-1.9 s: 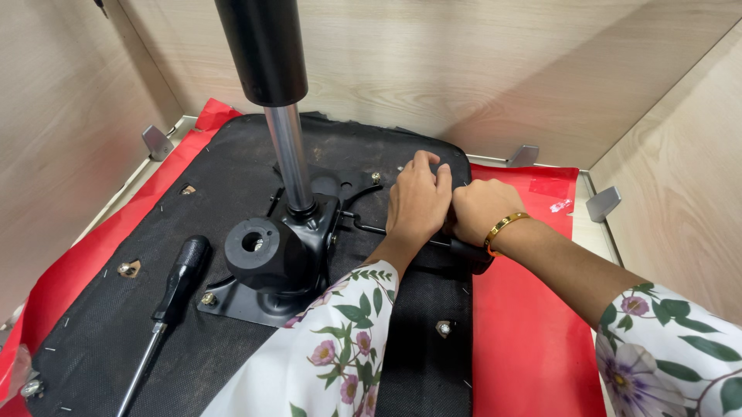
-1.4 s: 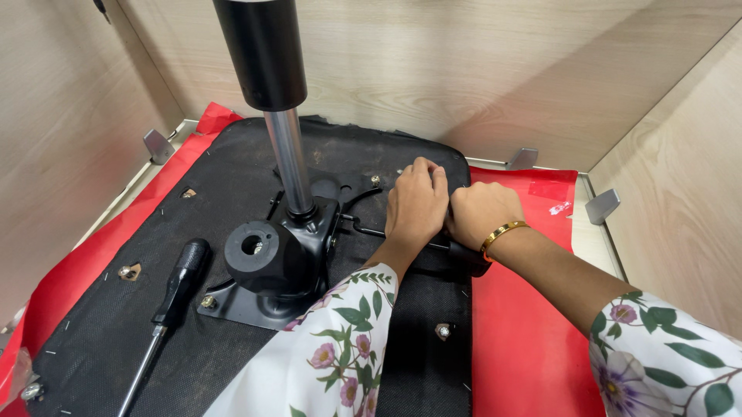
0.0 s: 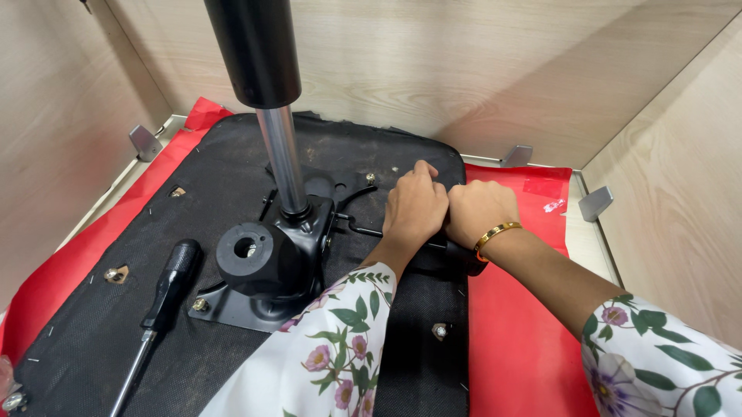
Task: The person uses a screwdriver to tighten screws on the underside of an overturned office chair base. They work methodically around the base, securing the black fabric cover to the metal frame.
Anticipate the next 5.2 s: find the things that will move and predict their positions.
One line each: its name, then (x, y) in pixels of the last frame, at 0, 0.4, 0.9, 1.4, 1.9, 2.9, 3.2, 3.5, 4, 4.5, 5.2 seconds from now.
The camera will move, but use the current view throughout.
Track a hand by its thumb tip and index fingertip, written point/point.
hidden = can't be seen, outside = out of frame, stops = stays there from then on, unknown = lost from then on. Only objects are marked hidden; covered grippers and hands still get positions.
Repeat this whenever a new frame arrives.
left hand: (436, 183)/(429, 174) (447, 212)/(441, 202) (448, 234)/(446, 222) (450, 233)/(449, 224) (445, 228)/(451, 221) (445, 228)/(449, 212) (449, 221)/(445, 195) (443, 214)/(443, 194) (439, 211)/(440, 197) stops
right hand: (452, 216)/(463, 215) (455, 212)/(446, 194) (462, 229)/(468, 180) (463, 228)/(465, 184) (463, 227)/(463, 192) (461, 220)/(458, 219) (460, 215)/(459, 219) stops

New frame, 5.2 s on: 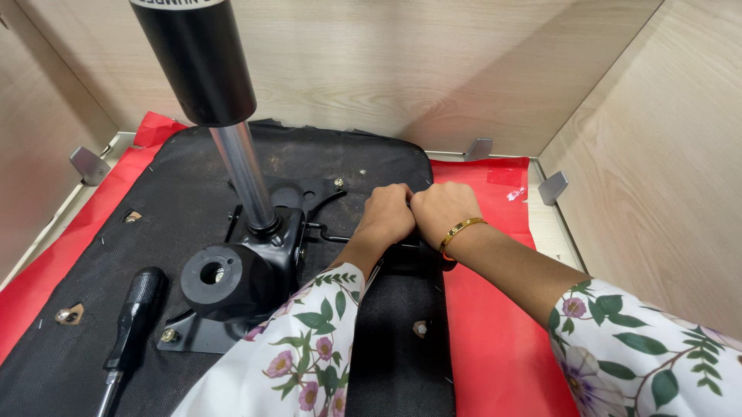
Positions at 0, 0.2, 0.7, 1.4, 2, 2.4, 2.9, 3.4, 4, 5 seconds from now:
left hand: (407, 211)/(411, 199) (411, 215)/(411, 201) (413, 213)/(411, 200) (408, 213)/(412, 199) (406, 210)/(410, 198) (407, 211)/(409, 200) (405, 211)/(409, 198) (406, 213)/(409, 199) (406, 211)/(410, 199) (418, 224)/(415, 218)
right hand: (426, 213)/(431, 215) (427, 218)/(431, 215) (424, 218)/(431, 215) (427, 213)/(430, 213) (427, 211)/(430, 213) (425, 213)/(429, 215) (425, 214)/(430, 215) (422, 216)/(428, 215) (424, 214)/(429, 215) (421, 200)/(418, 200)

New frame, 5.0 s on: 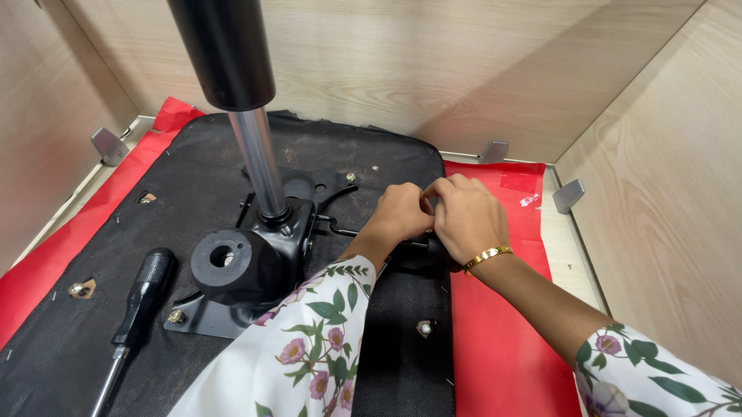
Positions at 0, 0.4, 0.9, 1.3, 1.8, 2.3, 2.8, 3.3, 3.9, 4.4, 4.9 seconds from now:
right hand: (435, 198)/(432, 199) (441, 199)/(440, 201) (442, 201)/(442, 203) (441, 202)/(443, 203) (440, 203)/(443, 204) (443, 202)/(441, 207) (442, 203)/(442, 204) (443, 205)/(444, 207) (443, 205)/(444, 206) (445, 214)/(444, 208) (442, 215)/(444, 207)

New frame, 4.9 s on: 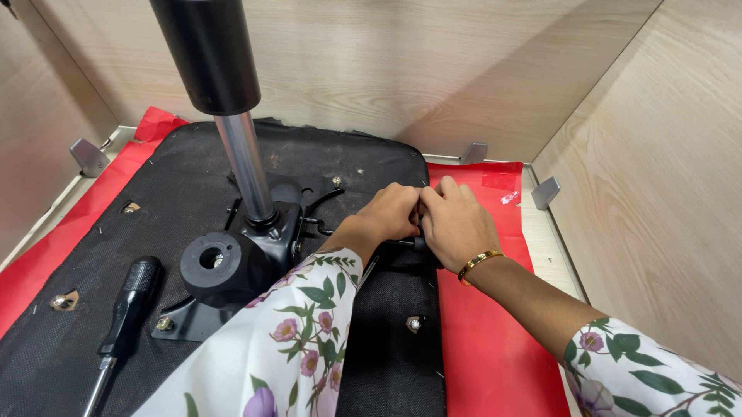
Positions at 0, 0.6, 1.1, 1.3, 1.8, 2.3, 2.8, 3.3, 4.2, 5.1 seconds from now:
left hand: (416, 231)/(417, 213) (394, 203)/(393, 189) (392, 202)/(389, 190) (391, 201)/(389, 191) (394, 201)/(392, 191) (392, 201)/(390, 192) (392, 203)/(389, 193) (394, 200)/(392, 191) (393, 204)/(391, 195) (415, 229)/(410, 217)

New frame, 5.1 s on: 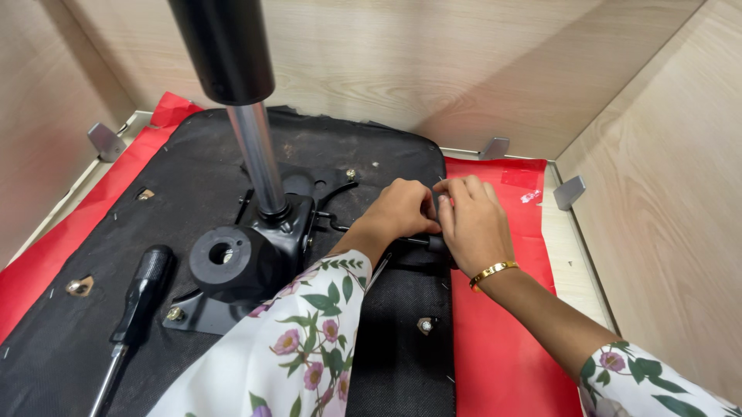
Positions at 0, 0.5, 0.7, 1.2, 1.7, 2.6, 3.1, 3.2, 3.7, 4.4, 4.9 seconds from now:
left hand: (431, 229)/(426, 216) (427, 231)/(428, 218) (425, 227)/(429, 216) (427, 233)/(421, 220) (414, 215)/(415, 212) (405, 206)/(404, 203) stops
right hand: (441, 200)/(440, 194) (441, 208)/(445, 198) (440, 213)/(442, 189) (446, 220)/(439, 180) (439, 219)/(444, 222) (435, 214)/(435, 213) (426, 213)/(430, 216) (427, 215)/(430, 219) (430, 218)/(434, 214) stops

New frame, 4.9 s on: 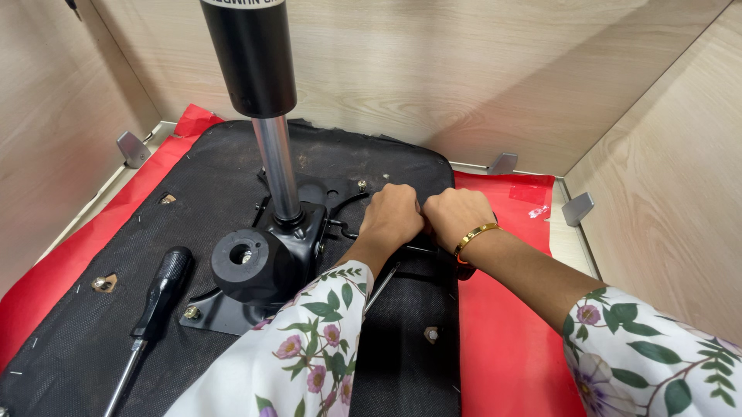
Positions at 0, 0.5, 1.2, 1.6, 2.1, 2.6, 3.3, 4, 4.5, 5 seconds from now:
left hand: (416, 219)/(414, 215) (416, 213)/(412, 212) (416, 217)/(414, 214) (417, 214)/(413, 211) (415, 216)/(415, 214) (414, 215)/(416, 213) (414, 214)/(414, 212) (415, 213)/(412, 211) (440, 228)/(421, 226) (437, 247)/(428, 233)
right hand: (440, 224)/(441, 221) (438, 232)/(443, 223) (438, 228)/(441, 224) (430, 219)/(440, 223) (438, 228)/(441, 224) (436, 233)/(443, 223) (437, 229)/(439, 222) (429, 222)/(436, 207) (434, 231)/(441, 216) (442, 206)/(451, 215)

